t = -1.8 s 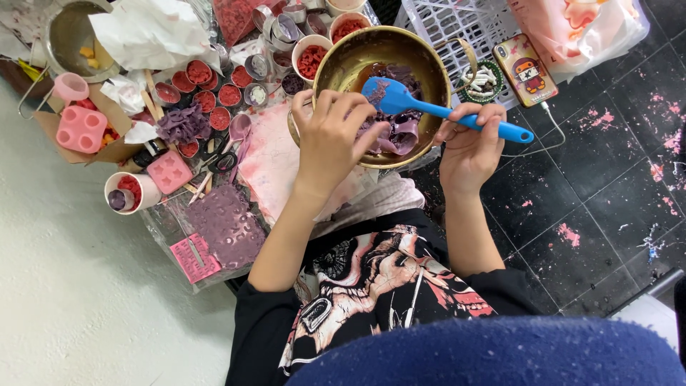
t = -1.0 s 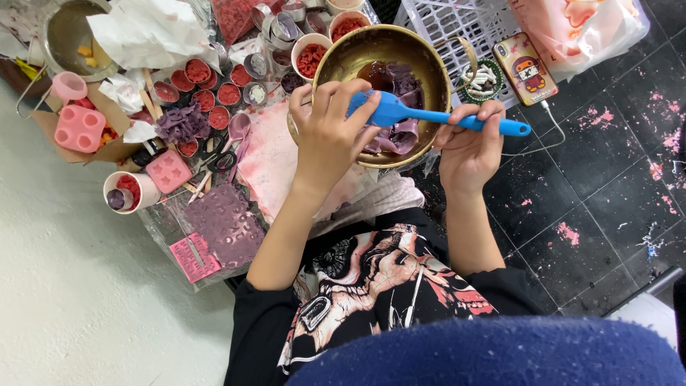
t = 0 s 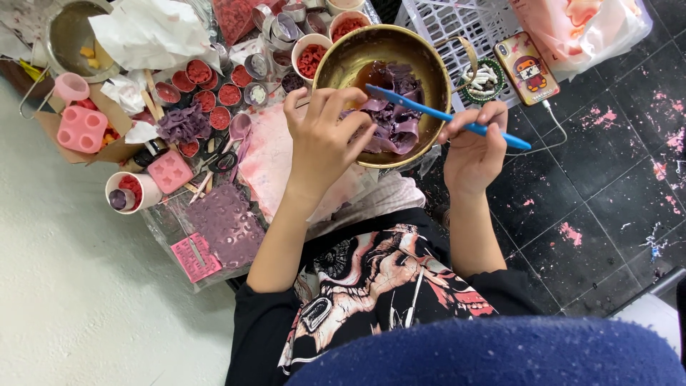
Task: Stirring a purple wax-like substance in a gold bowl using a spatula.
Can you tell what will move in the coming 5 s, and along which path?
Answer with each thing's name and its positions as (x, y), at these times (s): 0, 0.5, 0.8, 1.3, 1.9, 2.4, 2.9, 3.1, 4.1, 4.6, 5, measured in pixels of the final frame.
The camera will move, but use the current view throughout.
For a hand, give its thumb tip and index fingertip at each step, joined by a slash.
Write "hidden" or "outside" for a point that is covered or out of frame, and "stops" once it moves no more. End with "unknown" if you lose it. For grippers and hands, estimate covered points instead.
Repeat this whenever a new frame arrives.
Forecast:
blue silicone spatula: (445, 117) (442, 126) (442, 128) (439, 128) (434, 139) (433, 138) (434, 134) (438, 141) (441, 128) (450, 125) (450, 144)
left hand: (371, 122)/(366, 121) (372, 124)/(372, 101) (372, 127)/(367, 122) (375, 125)/(374, 114) (383, 135)/(382, 105) (378, 127)/(377, 115) (373, 127)/(356, 127) (373, 127)/(372, 102) (357, 111)/(354, 110) (359, 115)/(363, 103) (356, 120)/(365, 90)
right hand: (497, 125)/(483, 120) (479, 141)/(483, 124) (481, 140)/(484, 126) (478, 139)/(479, 127) (468, 150)/(467, 142) (466, 147)/(465, 141) (471, 146)/(470, 140) (471, 151)/(471, 146) (487, 131)/(483, 130) (507, 126)/(498, 121) (508, 159)/(489, 146)

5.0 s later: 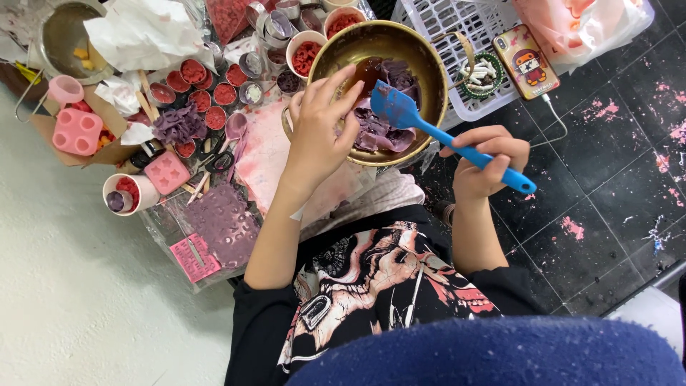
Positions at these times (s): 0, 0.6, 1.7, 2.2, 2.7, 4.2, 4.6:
blue silicone spatula: (448, 139) (437, 148) (443, 138) (445, 137) (474, 124) (459, 110) (466, 107)
left hand: (352, 117)/(361, 86) (357, 119)/(364, 88) (358, 111)/(363, 106) (365, 128)/(347, 127) (355, 115)/(355, 112) (343, 110)/(349, 104) (350, 110)/(346, 104)
right hand: (507, 155)/(487, 141) (490, 174)/(469, 158) (483, 150)/(467, 145) (484, 141)/(465, 139) (523, 121)/(501, 122) (496, 94)/(479, 105) (508, 91)/(491, 99)

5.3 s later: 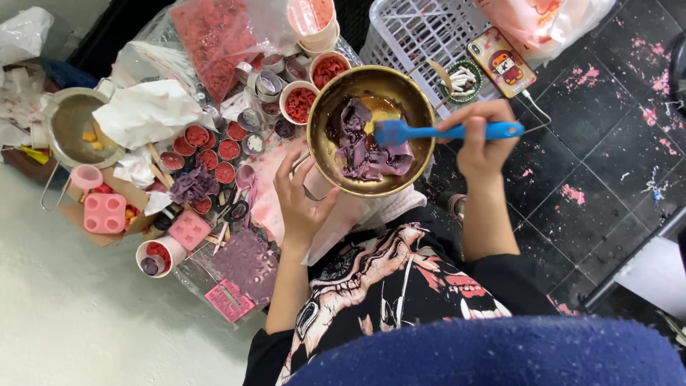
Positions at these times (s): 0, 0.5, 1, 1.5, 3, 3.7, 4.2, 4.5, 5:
blue silicone spatula: (446, 132) (431, 146) (433, 157) (420, 116) (414, 130) (413, 131) (469, 99) (452, 92) (438, 102)
left hand: (338, 186)/(310, 159) (347, 194)/(313, 174) (347, 193)/(311, 185) (345, 196)/(315, 182) (348, 198)/(318, 186) (348, 199)/(319, 186) (351, 193)/(321, 176) (326, 180)/(292, 148) (327, 179)/(302, 153)
right hand: (478, 117)/(472, 116) (460, 122)/(450, 129) (452, 145)/(441, 147) (433, 106)/(428, 113) (419, 130)/(428, 132) (415, 134)/(427, 135) (471, 93)/(491, 91) (456, 87)/(466, 85) (448, 103)/(462, 85)

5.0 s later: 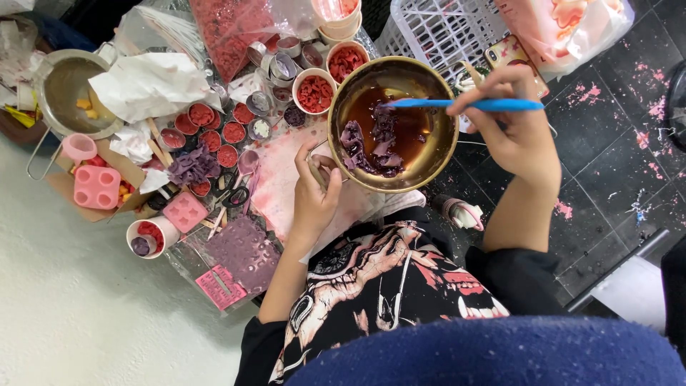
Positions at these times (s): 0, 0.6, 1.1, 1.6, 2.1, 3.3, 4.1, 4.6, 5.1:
blue silicone spatula: (461, 104) (458, 100) (462, 99) (437, 81) (390, 90) (394, 129) (400, 145) (457, 135) (473, 107)
left hand: (334, 170)/(312, 140) (335, 182)/(319, 144) (336, 181)/(314, 145) (335, 186)/(321, 146) (335, 185)/(319, 145) (336, 182)/(322, 143) (346, 176)/(324, 165) (357, 190)/(331, 176) (355, 191)/(335, 174)
right hand: (470, 106)/(489, 88) (463, 102)/(484, 99) (467, 96)/(487, 100) (439, 78)/(459, 77) (397, 88)/(399, 87) (397, 133)/(396, 132) (398, 140)/(395, 147) (464, 133)/(458, 135) (500, 97)/(488, 105)

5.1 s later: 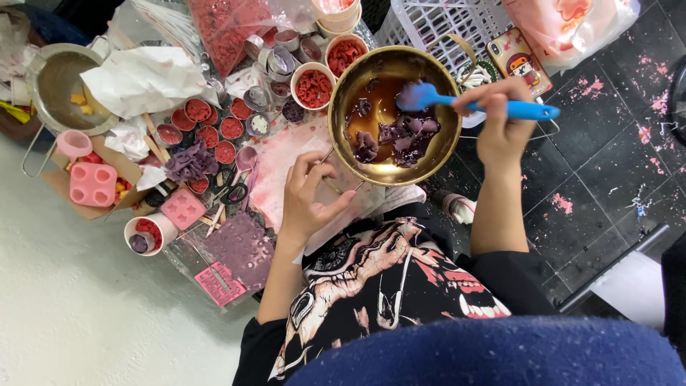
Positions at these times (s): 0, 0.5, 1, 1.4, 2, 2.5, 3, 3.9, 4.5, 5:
blue silicone spatula: (474, 105) (450, 121) (447, 118) (449, 119) (457, 95) (460, 94) (442, 75) (444, 37) (420, 33) (407, 40)
left hand: (353, 190)/(333, 172) (323, 116)/(319, 99) (331, 96)/(334, 78) (335, 91)/(333, 83) (340, 170)/(328, 165) (362, 171)/(351, 171) (364, 190)/(348, 195) (319, 166)/(310, 129) stops
right hand: (501, 96)/(488, 103) (490, 92)/(463, 114) (488, 86)/(463, 109) (491, 88)/(465, 110) (487, 86)/(468, 88) (499, 78)/(475, 89) (446, 66)/(458, 62) (448, 25)/(456, 25) (427, 15)/(432, 13) (409, 21)/(414, 24)

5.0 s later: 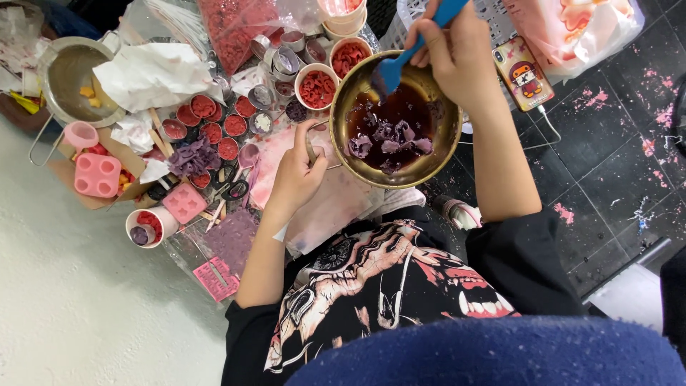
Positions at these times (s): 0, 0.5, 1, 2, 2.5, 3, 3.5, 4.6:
blue silicone spatula: (418, 43) (419, 40) (452, 62) (491, 127) (460, 141) (471, 105) (467, 71) (468, 81)
left hand: (321, 160)/(317, 123) (323, 162)/(318, 123) (330, 167)/(319, 127) (360, 188)/(341, 166) (363, 193)/(341, 175) (352, 188)/(337, 169) (358, 188)/(337, 170) (363, 198)/(348, 187)
right hand: (421, 24)/(426, 27) (424, 19)/(428, 21) (452, 53)/(454, 45) (520, 108)/(497, 139) (460, 127)/(464, 150) (468, 114)/(490, 100) (456, 79)/(465, 70) (463, 91)/(464, 80)

